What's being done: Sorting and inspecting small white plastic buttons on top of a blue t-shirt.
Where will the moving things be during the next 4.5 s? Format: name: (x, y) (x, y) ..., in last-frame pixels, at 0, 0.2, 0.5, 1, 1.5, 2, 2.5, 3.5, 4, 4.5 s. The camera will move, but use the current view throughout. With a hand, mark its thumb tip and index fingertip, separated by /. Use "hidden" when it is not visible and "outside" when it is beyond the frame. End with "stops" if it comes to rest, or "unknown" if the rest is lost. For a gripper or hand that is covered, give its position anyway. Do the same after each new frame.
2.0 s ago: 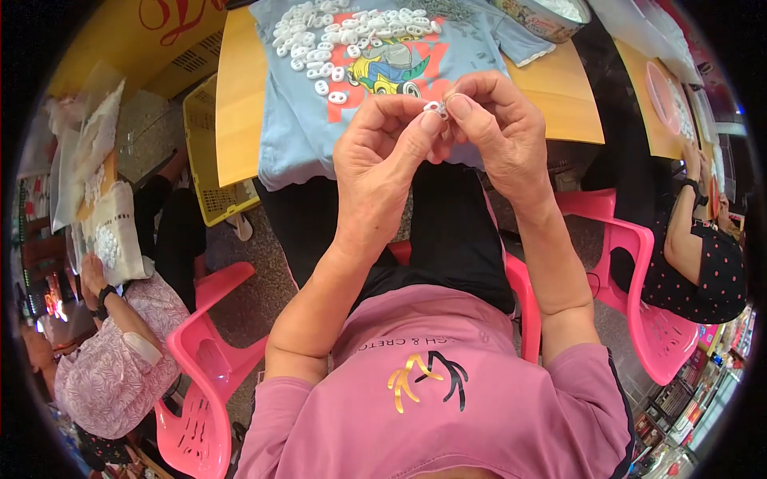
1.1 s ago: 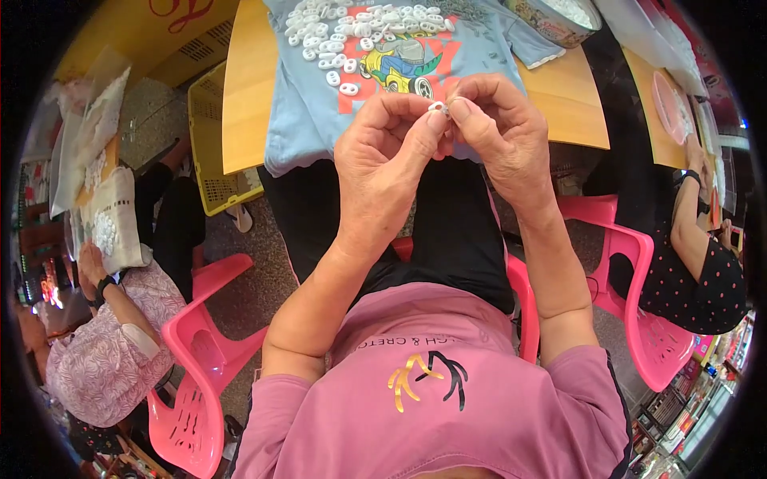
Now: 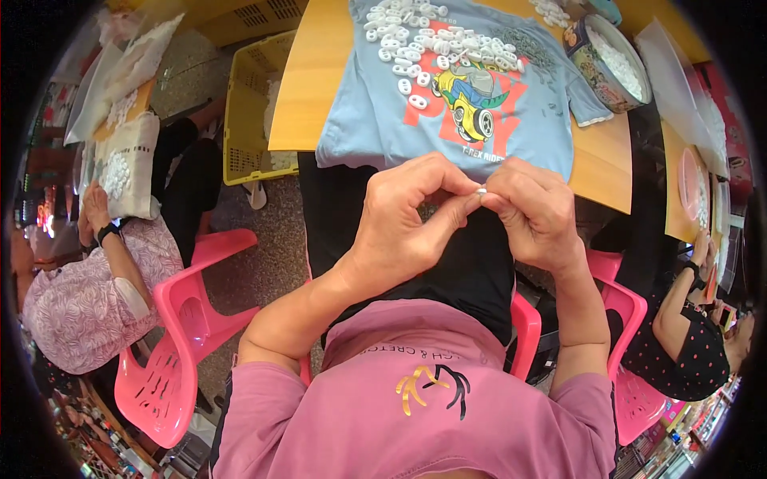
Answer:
small white plastic cord-lock insert: (481, 192) (443, 157) (398, 145) (398, 129) (466, 129) (475, 131) (474, 130) (493, 165) (445, 238) (422, 253)
white oval two-hole plastic shell: (417, 102) (417, 102) (421, 98) (427, 91) (482, 125) (497, 126) (496, 126) (501, 156) (455, 227) (424, 249)
tiny metal spring: hidden hidden (406, 146) (409, 126) hidden hidden hidden hidden hidden hidden
left hand: (471, 199)/(470, 195) (440, 167)/(440, 163) (394, 152)/(395, 148) (399, 136)/(399, 131) (467, 136)/(462, 130) (477, 135)/(473, 132) (477, 133)/(472, 130) (491, 176)/(491, 145) (463, 279)/(498, 206) (423, 294)/(468, 260)
right hand: (483, 195)/(496, 195) (460, 161)/(464, 166) (440, 106)/(426, 99) (434, 93)/(422, 85) (495, 127)/(478, 105) (512, 131)/(497, 111) (506, 132)/(498, 114) (513, 160)/(510, 114) (468, 240)/(486, 122) (442, 271)/(465, 128)

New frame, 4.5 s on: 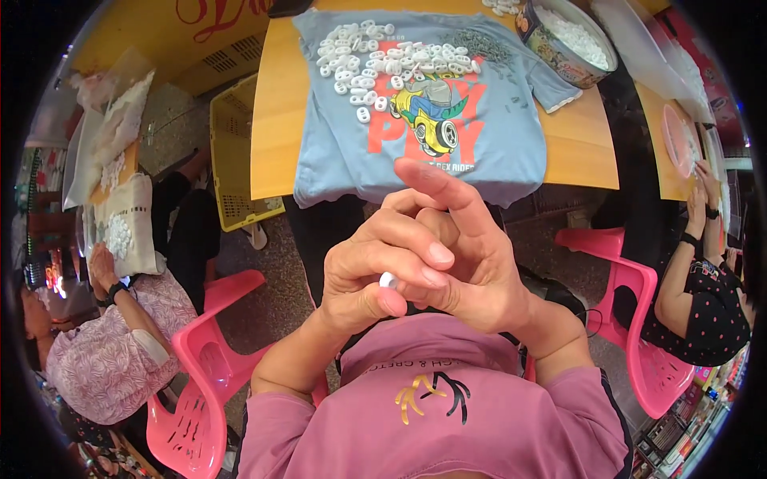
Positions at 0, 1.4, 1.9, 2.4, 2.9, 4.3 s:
small white plastic cord-lock insert: hidden (435, 117) (449, 143) (445, 136) (443, 129) (452, 134)
left hand: (392, 320)/(434, 281) (433, 127)/(435, 119) (447, 146)/(445, 141) (445, 138)/(444, 136) (440, 130)/(441, 130) (449, 142)/(447, 140)
right hand: (407, 297)/(408, 156) (452, 116)/(446, 118) (518, 106)/(523, 102) (510, 108)/(514, 103) (510, 103)/(505, 89) (462, 136)/(458, 138)

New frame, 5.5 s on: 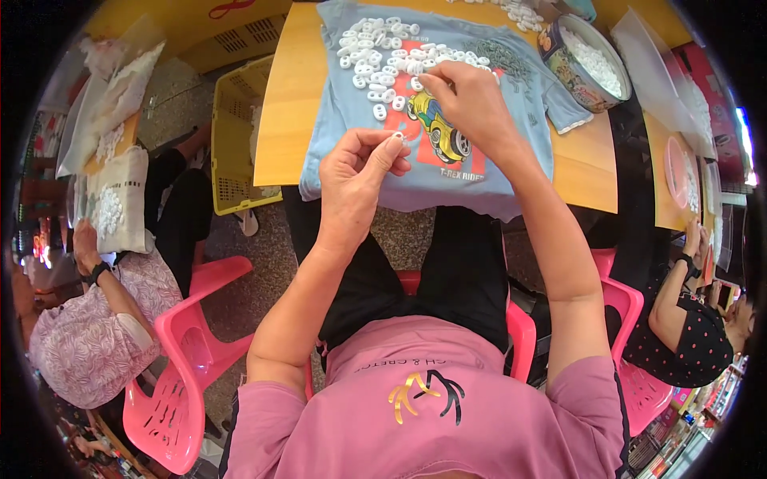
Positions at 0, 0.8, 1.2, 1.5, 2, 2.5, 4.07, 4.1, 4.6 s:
small white plastic cord-lock insert: (398, 135) (450, 131) (475, 140) (475, 142) (469, 140) (454, 148) hidden hidden hidden
white oval two-hole plastic shell: (417, 83) (473, 126) (498, 136) (496, 139) (483, 141) (463, 147) hidden hidden hidden
tiny metal spring: (406, 138) (457, 136) (481, 145) (482, 144) hidden hidden hidden hidden hidden
left hand: (397, 141)/(397, 139) (446, 135)/(445, 132) (470, 145)/(468, 141) (474, 147)/(471, 143) (468, 148)/(468, 145) (452, 157)/(450, 144) (267, 121)/(253, 99) (276, 120)/(263, 97) (417, 118)/(421, 103)
right hand: (424, 83)/(431, 81) (488, 116)/(460, 111) (510, 136)/(485, 116) (506, 142)/(484, 120) (491, 145)/(478, 122) (472, 151)/(458, 129) (440, 81)/(439, 73) (437, 82)/(437, 74) (445, 84)/(443, 89)

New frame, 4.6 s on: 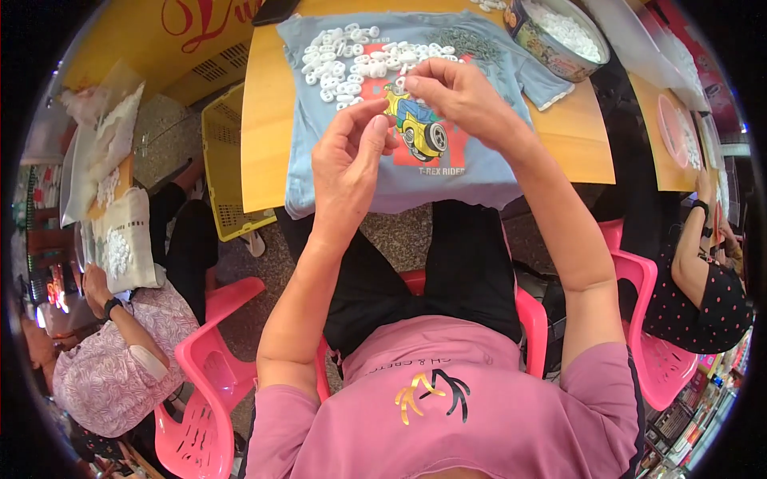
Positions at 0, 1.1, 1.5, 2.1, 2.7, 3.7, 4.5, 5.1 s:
small white plastic cord-lock insert: (401, 84) (447, 140) (443, 144) (445, 146) hidden (442, 140) stops
left hand: (385, 120)/(387, 105) (444, 144)/(443, 134) (441, 147)/(442, 139) (442, 147)/(443, 140) unknown
right hand: (409, 81)/(410, 86) (470, 140)/(461, 139) (506, 75)/(509, 70) (494, 70)/(502, 69) (492, 76)/(497, 71) (496, 93)/(495, 86) (497, 87)/(496, 79) (507, 77)/(508, 71)

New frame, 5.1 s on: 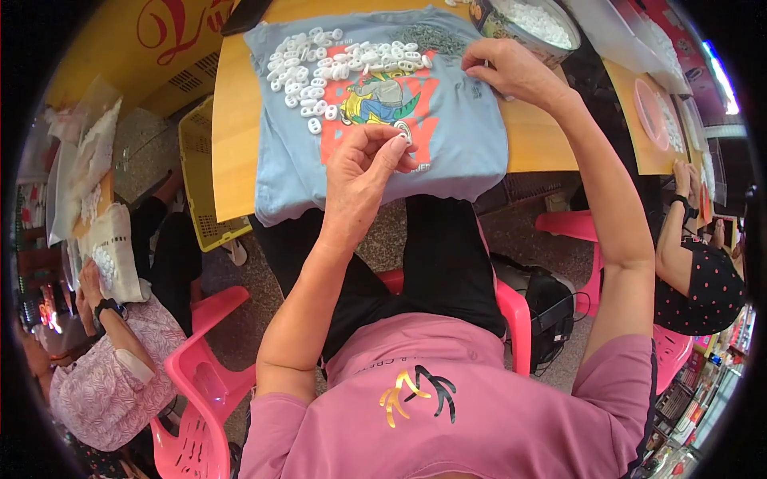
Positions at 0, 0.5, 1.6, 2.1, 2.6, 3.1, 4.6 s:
small white plastic cord-lock insert: (404, 137) (407, 143) (403, 133) (406, 132) (410, 139) (408, 145) (360, 171)
tiny metal spring: hidden hidden hidden (417, 128) (420, 137) hidden (368, 170)
left hand: (401, 139)/(402, 134) (405, 145)/(406, 139) (400, 136)/(401, 132) (406, 139)/(405, 131) (410, 149)/(407, 138) (410, 153)/(406, 147) (356, 181)/(356, 173)
right hand: (474, 70)/(475, 64) (463, 82)/(465, 75) (467, 76)/(459, 62) (435, 125)/(419, 120) (436, 129)/(420, 127) (424, 147)/(418, 136) (382, 172)/(384, 171)

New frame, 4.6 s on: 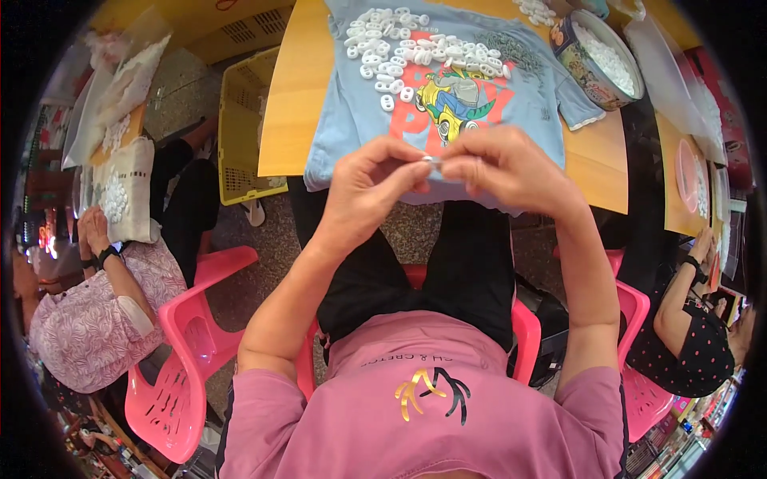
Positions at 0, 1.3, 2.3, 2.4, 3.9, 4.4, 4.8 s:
small white plastic cord-lock insert: (429, 159) (446, 116) (448, 130) (448, 130) (460, 137) (470, 169) (467, 182)
white oval two-hole plastic shell: hidden (458, 105) (482, 124) (484, 119) (466, 131) (470, 155) (469, 171)
left hand: (422, 168)/(424, 160) (447, 120)/(444, 118) (455, 135)/(452, 127) (454, 135)/(450, 128) (461, 142)/(459, 142) (473, 167)/(473, 130) (474, 198)/(489, 143)
right hand: (451, 166)/(451, 166) (478, 111)/(458, 92) (494, 132)/(482, 123) (499, 127)/(487, 119) (480, 144)/(477, 127) (496, 160)/(482, 147) (495, 178)/(488, 163)

